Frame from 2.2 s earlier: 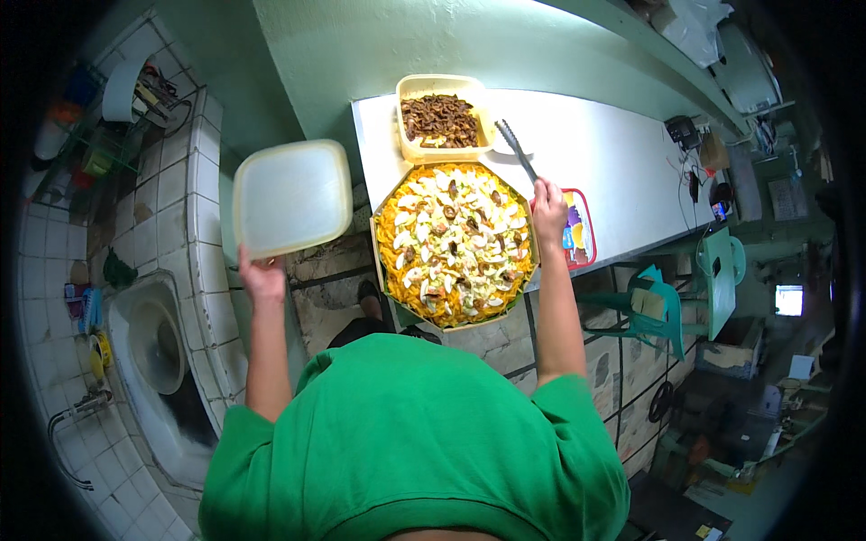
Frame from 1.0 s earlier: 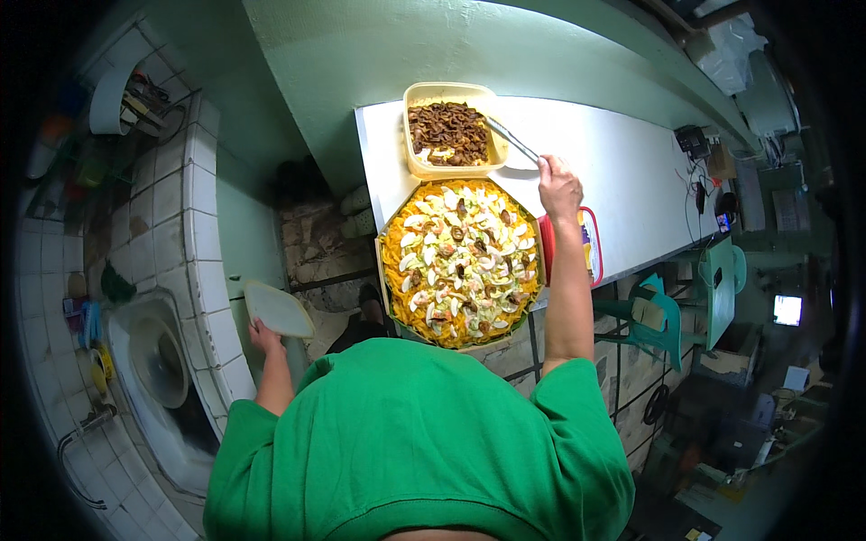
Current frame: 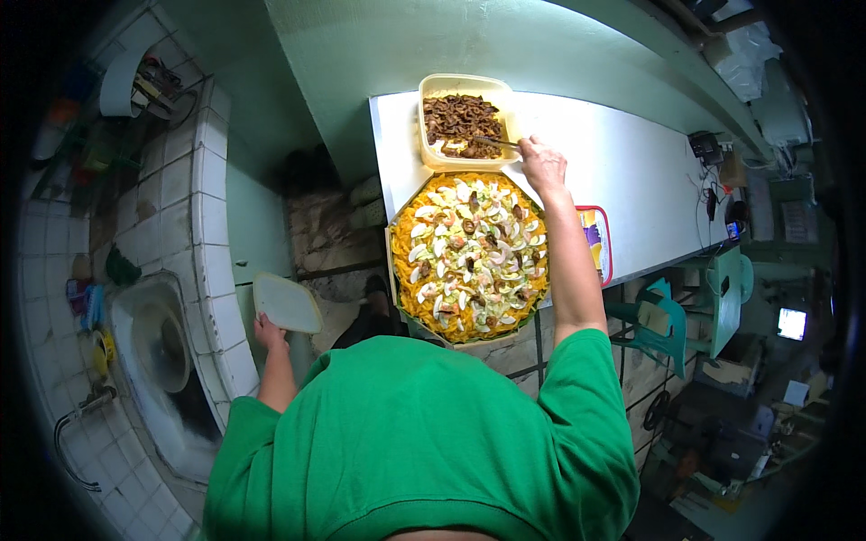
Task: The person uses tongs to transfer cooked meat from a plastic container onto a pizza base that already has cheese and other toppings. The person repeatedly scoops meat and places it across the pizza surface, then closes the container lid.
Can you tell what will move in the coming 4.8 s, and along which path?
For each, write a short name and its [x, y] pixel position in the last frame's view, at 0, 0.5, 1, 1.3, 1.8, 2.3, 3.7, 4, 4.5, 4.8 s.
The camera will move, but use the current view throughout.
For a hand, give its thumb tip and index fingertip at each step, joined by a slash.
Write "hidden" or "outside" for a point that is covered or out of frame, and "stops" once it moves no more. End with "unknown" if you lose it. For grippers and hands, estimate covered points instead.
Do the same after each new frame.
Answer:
translucent plastic container lid: [287, 303] [286, 301] [359, 193] [355, 122] [282, 251] [292, 280] [296, 296] stops
metal tongs: [498, 143] [516, 144] [529, 288] [526, 286] [540, 236] [466, 119] [499, 109] [515, 130] [562, 263] [534, 276]
left hand: [260, 311]/[262, 312] [255, 313]/[256, 313] [284, 232]/[301, 215] [283, 181]/[301, 159] [255, 270]/[251, 271] [263, 295]/[263, 294] [266, 312]/[265, 311] [268, 306]/[269, 305] stops
right hand: [521, 149]/[524, 148] [544, 158]/[543, 157] [556, 310]/[556, 303] [550, 309]/[551, 303] [573, 259]/[568, 254] [474, 128]/[477, 127] [526, 119]/[525, 120] [543, 146]/[540, 147] [585, 292]/[583, 286] [561, 299]/[559, 294]

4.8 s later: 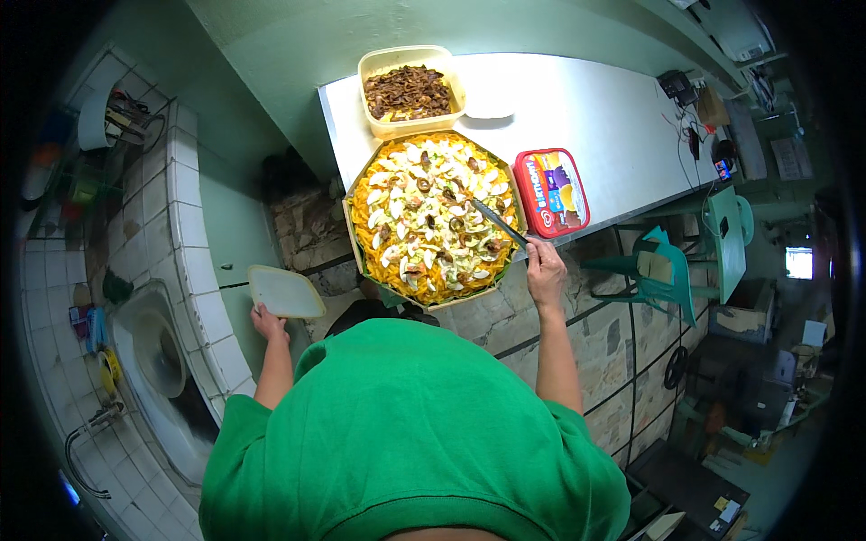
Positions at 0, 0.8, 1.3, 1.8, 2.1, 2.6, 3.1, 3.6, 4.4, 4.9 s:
metal tongs: [501, 225] [484, 200] [473, 221] [594, 228] [626, 265] [454, 92] [435, 80] [514, 195] [435, 78] [428, 70]
right hand: [532, 244]/[531, 239] [518, 221]/[517, 217] [507, 234]/[506, 228] [611, 262]/[606, 255] [635, 292]/[636, 289] [475, 104]/[481, 108] [459, 83]/[464, 88] [544, 197]/[547, 208] [455, 82]/[460, 84] [445, 70]/[451, 71]

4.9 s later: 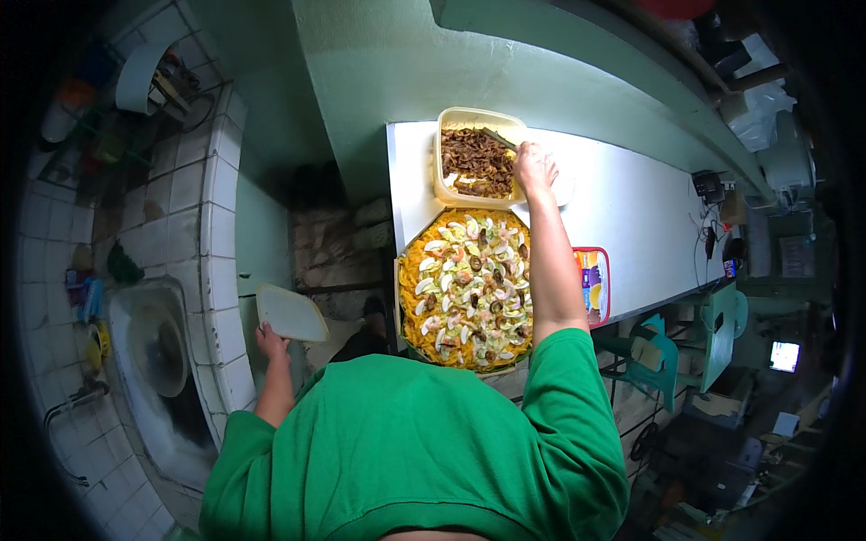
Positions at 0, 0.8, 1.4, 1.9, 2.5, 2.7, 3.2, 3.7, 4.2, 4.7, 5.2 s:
metal tongs: [502, 141] [481, 288] [550, 180] [511, 155] [520, 164] [520, 183] [494, 258] [481, 267] [507, 243] [493, 163] [501, 150]
right hand: [519, 146]/[523, 148] [515, 305]/[510, 301] [572, 219]/[564, 212] [528, 167]/[531, 173] [540, 191]/[538, 190] [546, 201]/[544, 200] [524, 275]/[523, 272] [510, 283]/[511, 279] [540, 261]/[536, 256] [512, 177]/[516, 179] [517, 151]/[522, 158]

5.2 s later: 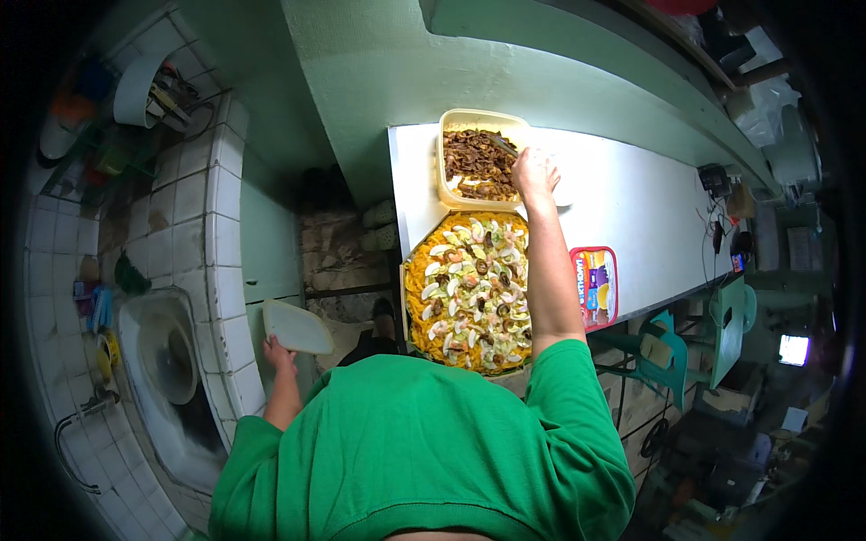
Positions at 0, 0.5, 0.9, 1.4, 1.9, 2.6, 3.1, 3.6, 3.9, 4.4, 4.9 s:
translucent plastic container lid: [298, 327] [301, 317] [307, 334] [315, 342] [312, 335] [300, 330] [309, 313] [302, 325] [301, 323] [311, 346] [322, 367]
metal tongs: [505, 150] [525, 154] [511, 319] [489, 343] [541, 240] [499, 156] [506, 146] [482, 154] [507, 140] [589, 257] [537, 354]
left hand: [270, 333]/[268, 335] [271, 325]/[269, 326] [279, 340]/[276, 340] [286, 348]/[285, 345] [284, 343]/[281, 342] [271, 337]/[272, 336] [278, 319]/[277, 317] [274, 329]/[272, 328] [273, 329]/[271, 328] [282, 357]/[279, 354] [295, 375]/[291, 373]
right hand: [521, 151]/[526, 158] [552, 175]/[550, 178] [546, 336]/[544, 329] [521, 357]/[522, 351] [573, 272]/[566, 263] [514, 165]/[520, 162] [528, 159]/[532, 162] [503, 160]/[506, 160] [532, 155]/[531, 154] [614, 284]/[609, 277] [563, 368]/[559, 363]

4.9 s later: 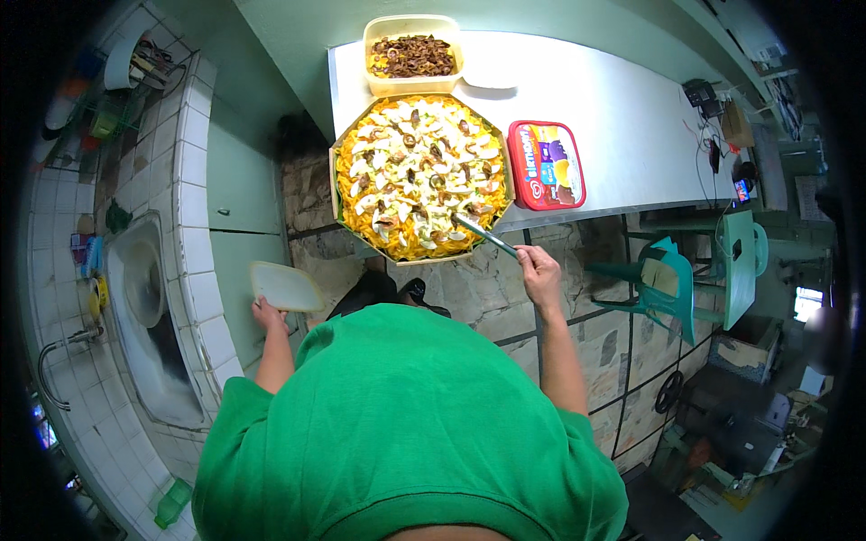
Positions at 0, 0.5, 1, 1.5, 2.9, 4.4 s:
translucent plastic container lid: [287, 287] [285, 272] [287, 272] [286, 262] [281, 259] [292, 258]
metal tongs: [489, 237] [479, 247] [462, 247] [483, 111] [545, 201] [487, 184]
left hand: [259, 294]/[258, 296] [258, 282]/[256, 284] [260, 279]/[258, 282] [261, 268]/[260, 269] [254, 259]/[253, 260] [263, 260]/[261, 261]
right hand: [522, 251]/[519, 248] [512, 265]/[513, 259] [495, 266]/[496, 258] [518, 139]/[517, 137] [566, 232]/[566, 226] [517, 205]/[517, 203]

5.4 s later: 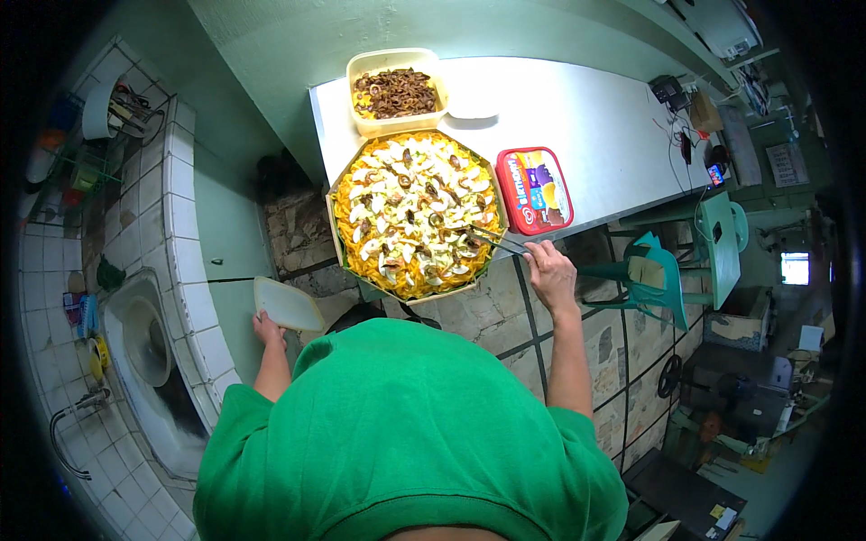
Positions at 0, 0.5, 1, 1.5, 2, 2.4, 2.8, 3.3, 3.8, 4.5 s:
translucent plastic container lid: [288, 304] [290, 298] [287, 294] [285, 305] [285, 293] [280, 301] [250, 258] [272, 125] [396, 67] [393, 85]
metal tongs: [499, 242] [498, 175] [408, 86] [398, 75] [429, 83] [486, 131] [531, 235] [477, 256] [460, 244] [458, 252]
small brown piece of meat: hidden hidden hidden hidden [407, 75] [450, 106] [504, 206] [442, 234] [427, 224] [428, 225]
left hand: [261, 308]/[258, 309] [264, 302]/[260, 304] [263, 302]/[263, 302] [262, 311]/[261, 313] [262, 299]/[261, 299] [256, 307]/[255, 309] [231, 277]/[226, 278] [239, 171]/[232, 163] [354, 91]/[360, 80] [368, 134]/[385, 110]
right hand: [530, 254]/[530, 248] [533, 201]/[530, 193] [429, 88]/[435, 91] [419, 77]/[425, 78] [451, 84]/[455, 88] [524, 151]/[520, 154] [559, 254]/[555, 255] [511, 273]/[506, 274] [492, 260]/[490, 262] [486, 276]/[490, 265]

